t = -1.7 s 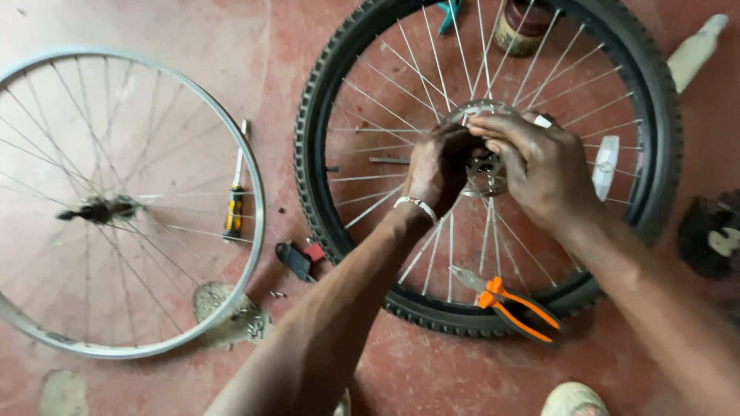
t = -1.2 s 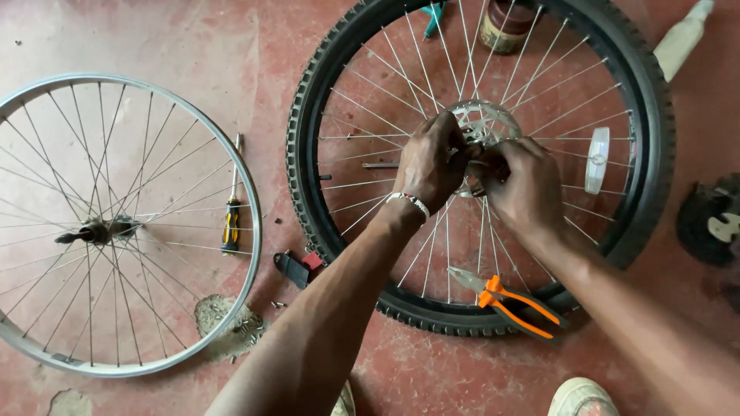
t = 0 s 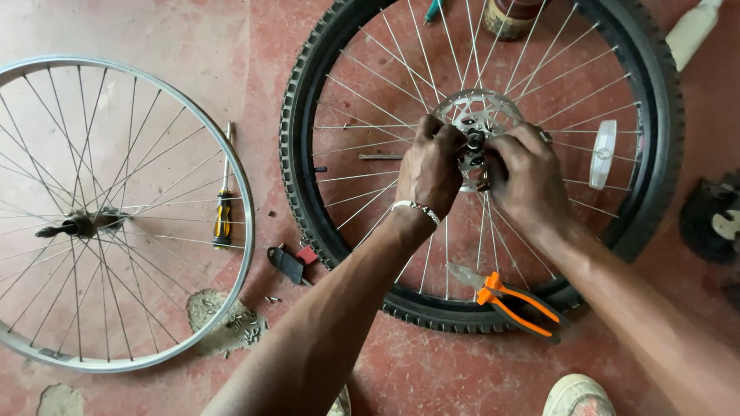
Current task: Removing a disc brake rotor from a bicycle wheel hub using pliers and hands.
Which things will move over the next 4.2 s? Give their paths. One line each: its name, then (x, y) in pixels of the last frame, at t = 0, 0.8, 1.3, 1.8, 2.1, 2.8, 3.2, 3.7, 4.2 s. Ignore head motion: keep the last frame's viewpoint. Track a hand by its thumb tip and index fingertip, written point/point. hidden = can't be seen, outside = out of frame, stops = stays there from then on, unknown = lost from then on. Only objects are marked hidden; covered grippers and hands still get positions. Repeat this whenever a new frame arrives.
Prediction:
thin metal hex key: hidden hidden hidden hidden hidden (449, 149) (426, 189) (414, 183) (417, 184)
left hand: (460, 149)/(460, 144) (471, 171)/(462, 160) (467, 165)/(452, 157) (465, 167)/(454, 155) (466, 169)/(461, 154) (445, 151)/(439, 149) (400, 148)/(431, 148) (396, 150)/(422, 136) (400, 146)/(430, 139)
right hand: (485, 155)/(489, 147) (486, 160)/(491, 154) (483, 159)/(484, 152) (484, 152)/(487, 148) (509, 138)/(513, 126) (472, 165)/(472, 156) (467, 160)/(471, 157) stops

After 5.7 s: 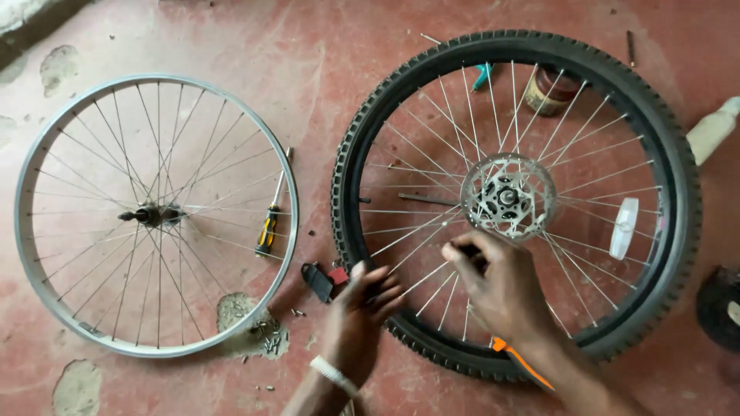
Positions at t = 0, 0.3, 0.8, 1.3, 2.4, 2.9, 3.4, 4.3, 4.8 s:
orange-handled pliers: (506, 344) (506, 344) (506, 344) (506, 344) (506, 344) (506, 344) (526, 307) (510, 219) (524, 214)
thin metal hex key: hidden (466, 246) (467, 260) (467, 261) (524, 188) (524, 188) (525, 180) hidden hidden
black key with red tag: (324, 281) (324, 281) (311, 243) (313, 237) stops
small rotor bolt: hidden (312, 330) (316, 313) (320, 297) hidden hidden hidden hidden hidden
left hand: (358, 270)/(382, 274) (299, 307)/(323, 306) (301, 267)/(313, 261) (306, 270)/(326, 269) (490, 194)/(500, 173) (517, 190)/(525, 182) (520, 190)/(526, 184) (504, 198)/(518, 184) (505, 210)/(519, 205)
right hand: (448, 257)/(450, 253) (465, 273)/(466, 268) (464, 285)/(468, 283) (469, 283)/(469, 277) (541, 185)/(537, 173) (517, 259)/(548, 224) (515, 332)/(505, 317) (505, 237)/(485, 208) (510, 214)/(495, 207)

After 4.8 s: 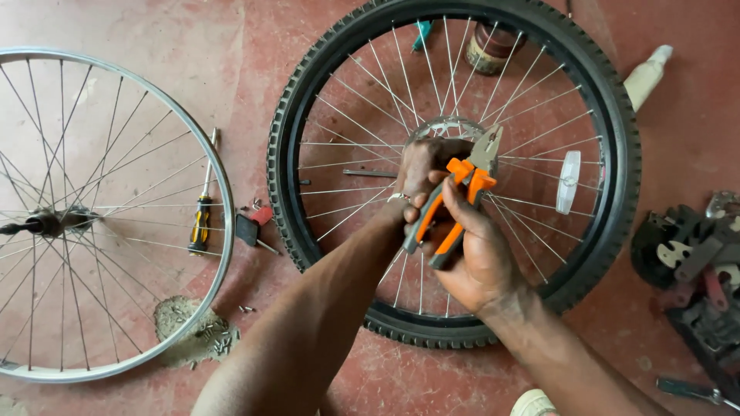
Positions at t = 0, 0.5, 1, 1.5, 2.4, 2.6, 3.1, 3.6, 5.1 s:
orange-handled pliers: (465, 186) (471, 199) (491, 197) (517, 180) (469, 305) stops
thin metal hex key: hidden hidden hidden hidden (470, 143) (467, 143) (480, 140) (479, 130) hidden
left hand: (449, 178)/(463, 173) (464, 168)/(461, 132) (460, 169)/(452, 128) (456, 165)/(465, 143) (454, 155)/(465, 147) (456, 154)/(464, 149) (456, 160)/(464, 153) (457, 158)/(468, 147) (457, 151)/(457, 147)
right hand: (451, 187)/(436, 180) (456, 192)/(444, 203) (484, 208)/(472, 218) (531, 198)/(502, 212) (473, 156)/(471, 143) (467, 148)/(460, 136) (481, 121)/(467, 141) (474, 141)/(471, 126) (465, 119)/(464, 141)

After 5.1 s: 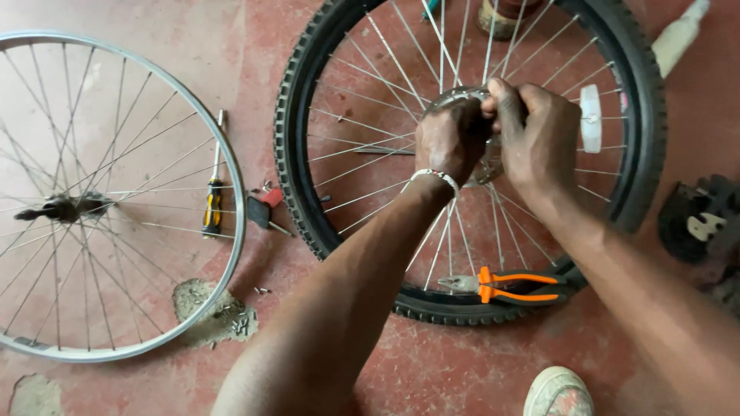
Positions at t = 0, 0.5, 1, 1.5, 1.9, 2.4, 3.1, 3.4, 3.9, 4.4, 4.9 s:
thin metal hex key: hidden (479, 104) (480, 103) (481, 102) hidden hidden (504, 114) (501, 108) (499, 106) (529, 84) (500, 94)
left hand: (481, 123)/(480, 118) (484, 130)/(487, 121) (478, 132)/(484, 116) (478, 128)/(481, 117) (471, 131)/(482, 101) (487, 122)/(471, 119) (466, 142)/(482, 109) (485, 130)/(490, 117) (475, 137)/(480, 115) (447, 139)/(446, 127) (287, 284)/(282, 281)
right hand: (494, 85)/(491, 110) (487, 109)/(503, 108) (511, 124)/(481, 89) (489, 103)/(491, 99) (483, 132)/(469, 120) (508, 118)/(519, 94) (500, 118)/(501, 102) (492, 131)/(510, 85) (489, 127)/(494, 92) (529, 95)/(536, 71) (493, 103)/(496, 93)

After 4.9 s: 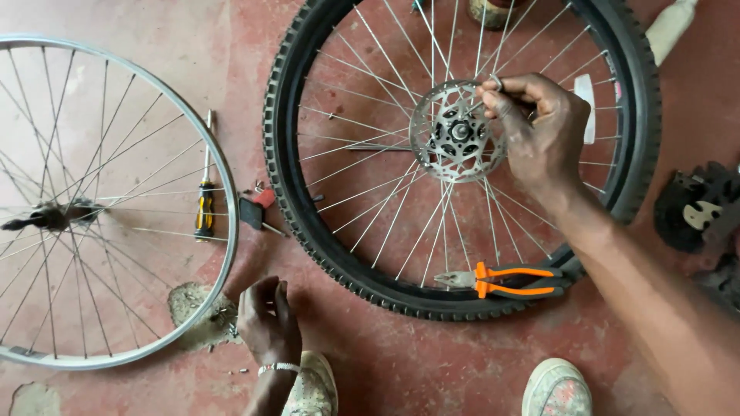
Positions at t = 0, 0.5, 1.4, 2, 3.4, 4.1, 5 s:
orange-handled pliers: (490, 281) (490, 281) (488, 282) (528, 223) (482, 176) (464, 141) (471, 150)
thin metal hex key: (491, 88) (488, 95) (474, 115) (476, 110) (480, 104) hidden hidden
left hand: (282, 286)/(277, 282) (296, 252)/(286, 248) (470, 116)/(475, 109) (472, 125)/(472, 109) (470, 118)/(471, 107) (456, 127)/(467, 104) (471, 140)/(470, 100)
right hand: (485, 97)/(488, 86) (486, 106)/(484, 94) (485, 290)/(491, 256) (508, 239)/(484, 224) (486, 167)/(459, 161) (455, 136)/(435, 136) (466, 120)/(441, 155)

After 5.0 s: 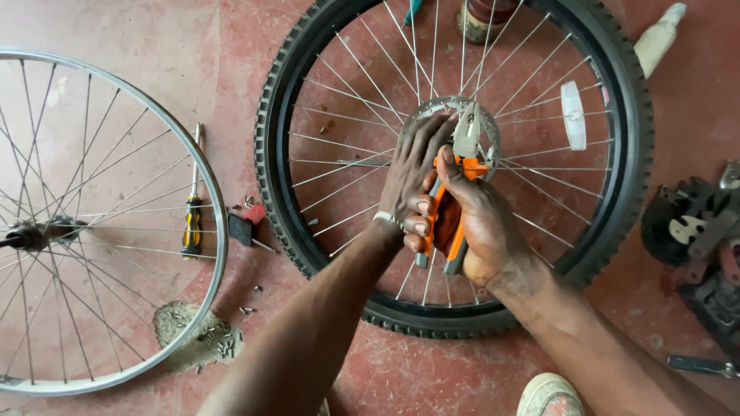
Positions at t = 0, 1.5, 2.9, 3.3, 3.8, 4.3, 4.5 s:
orange-handled pliers: (457, 177) (521, 134) (468, 291) stops
thin metal hex key: hidden hidden (456, 126) (459, 113) stops
left hand: (457, 163)/(455, 124) (450, 177)/(397, 132) (448, 131)/(450, 127) (443, 129)/(452, 123) (439, 127)/(444, 124) (442, 133)/(447, 126) (444, 135)/(447, 126)
right hand: (451, 147)/(429, 179) (500, 155)/(504, 180) (467, 124)/(449, 119) (459, 121)/(452, 110) (465, 94)/(446, 118) (442, 114)/(455, 109) (448, 117)/(449, 118)

